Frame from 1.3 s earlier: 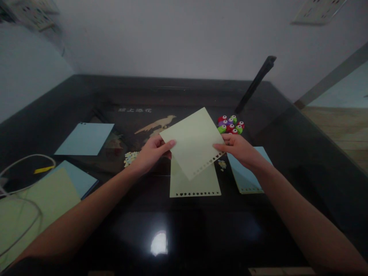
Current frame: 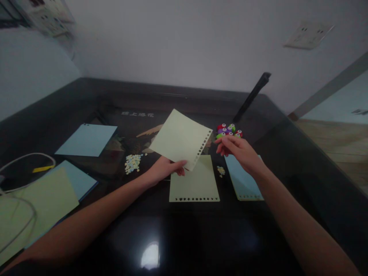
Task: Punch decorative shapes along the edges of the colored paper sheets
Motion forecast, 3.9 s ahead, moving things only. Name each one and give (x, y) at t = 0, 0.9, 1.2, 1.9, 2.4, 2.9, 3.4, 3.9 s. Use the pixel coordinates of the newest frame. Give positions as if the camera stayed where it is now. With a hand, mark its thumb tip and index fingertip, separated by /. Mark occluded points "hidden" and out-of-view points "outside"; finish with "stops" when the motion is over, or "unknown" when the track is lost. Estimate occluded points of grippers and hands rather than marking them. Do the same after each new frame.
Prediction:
light green paper sheet with punched edge: (181, 139) (167, 131) (168, 130) (206, 136) (205, 136) (206, 135) stops
small purple craft punch: hidden hidden (197, 130) (231, 167) (228, 165) (226, 166) (223, 167) (223, 167)
left hand: (187, 162)/(185, 170) (179, 150)/(182, 157) (179, 151)/(182, 158) (215, 159)/(214, 168) (214, 160)/(212, 171) (214, 160)/(211, 171) (215, 162)/(211, 172) (216, 162)/(211, 172)
right hand: (221, 139)/(216, 144) (191, 130)/(195, 129) (194, 131)/(197, 129) (228, 174)/(226, 162) (227, 169)/(224, 162) (224, 171)/(223, 163) (221, 173)/(222, 165) (220, 172)/(220, 165)

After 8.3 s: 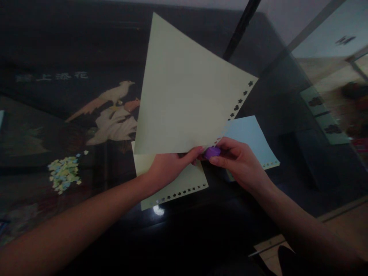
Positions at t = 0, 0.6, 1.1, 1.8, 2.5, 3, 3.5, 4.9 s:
light green paper sheet with punched edge: (186, 94) (185, 95) (179, 95) (175, 93) (172, 92) (174, 99) (182, 103) (224, 136)
small purple craft punch: (212, 153) (215, 151) (219, 152) (217, 154) (226, 146) (233, 143) (249, 108) hidden
left hand: (201, 148)/(193, 163) (198, 145)/(197, 159) (196, 142)/(197, 157) (195, 139)/(196, 155) (193, 136)/(196, 152) (191, 134)/(194, 149) (191, 137)/(191, 151) (205, 165)/(202, 167)
right hand: (209, 161)/(209, 152) (211, 161)/(210, 145) (216, 163)/(210, 144) (225, 161)/(206, 145) (225, 152)/(216, 138) (226, 152)/(221, 135) (241, 112)/(243, 104) (266, 128)/(252, 122)

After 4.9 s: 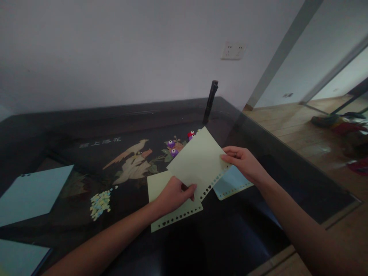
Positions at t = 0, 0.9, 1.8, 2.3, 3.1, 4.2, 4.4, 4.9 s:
light green paper sheet with punched edge: (199, 163) (217, 170) (227, 173) stops
light green paper sheet with punched edge: (172, 202) (172, 202) (172, 202) (172, 202) (172, 202) (174, 194) (175, 196) (172, 193)
left hand: (195, 185)/(195, 189) (191, 161)/(193, 163) (204, 161)/(207, 159) (203, 161)/(206, 159) (178, 160)/(181, 159) (156, 187)/(155, 175) (152, 180)/(153, 177) (151, 175)/(152, 175)
right hand: (220, 156)/(217, 154) (232, 168)/(229, 165) (239, 171)/(234, 159) (238, 172)/(235, 160) (231, 164)/(227, 160) (185, 175)/(183, 167) (185, 170)/(184, 168) (183, 168)/(184, 166)

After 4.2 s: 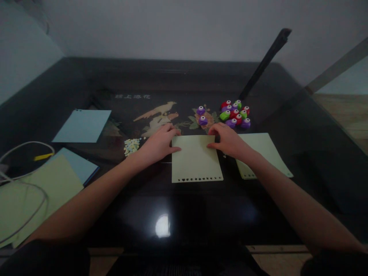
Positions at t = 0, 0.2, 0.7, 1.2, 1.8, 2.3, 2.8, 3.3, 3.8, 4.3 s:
light green paper sheet with punched edge: (196, 158) (197, 160) (196, 156) (200, 149) (204, 140) (256, 139) (293, 123) (291, 123) (284, 122) (291, 121)
small purple craft punch: (202, 120) (202, 120) (202, 120) (202, 120) (202, 120) (202, 120) (204, 121) (226, 121) (227, 129) (233, 134)
left hand: (179, 148)/(180, 137) (176, 141)/(178, 138) (177, 135)/(177, 135) (183, 143)/(185, 144) (184, 137)/(187, 140) (201, 125)/(201, 126) (206, 124)/(206, 119) (229, 123)/(232, 120) (233, 135)/(230, 128) (239, 138)/(235, 131)
right hand: (209, 145)/(210, 136) (210, 140)/(210, 138) (210, 136)/(212, 136) (217, 129)/(218, 128) (214, 143)/(208, 141) (255, 146)/(250, 144) (281, 137)/(281, 133) (278, 138)/(275, 134) (272, 139)/(270, 137) (274, 140)/(276, 137)

